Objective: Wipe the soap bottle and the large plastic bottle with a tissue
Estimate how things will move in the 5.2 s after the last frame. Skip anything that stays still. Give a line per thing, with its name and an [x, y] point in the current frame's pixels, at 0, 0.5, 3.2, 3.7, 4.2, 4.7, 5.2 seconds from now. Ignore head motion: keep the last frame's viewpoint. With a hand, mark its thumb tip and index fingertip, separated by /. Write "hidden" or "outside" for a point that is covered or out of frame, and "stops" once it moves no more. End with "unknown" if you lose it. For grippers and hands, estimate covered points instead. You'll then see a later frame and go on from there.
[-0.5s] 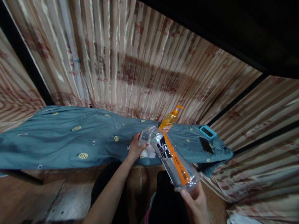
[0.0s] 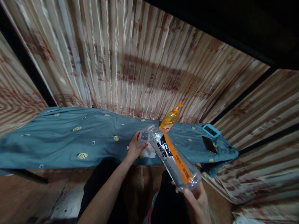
large clear plastic bottle with orange label: [175, 159] [175, 160] hidden hidden hidden [181, 162] [178, 162]

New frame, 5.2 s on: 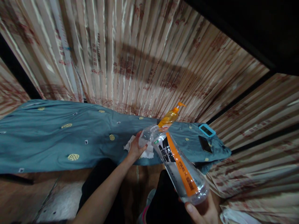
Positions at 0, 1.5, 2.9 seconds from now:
right hand: [188, 197]/[195, 175] [191, 188]/[192, 171] [178, 194]/[196, 177]

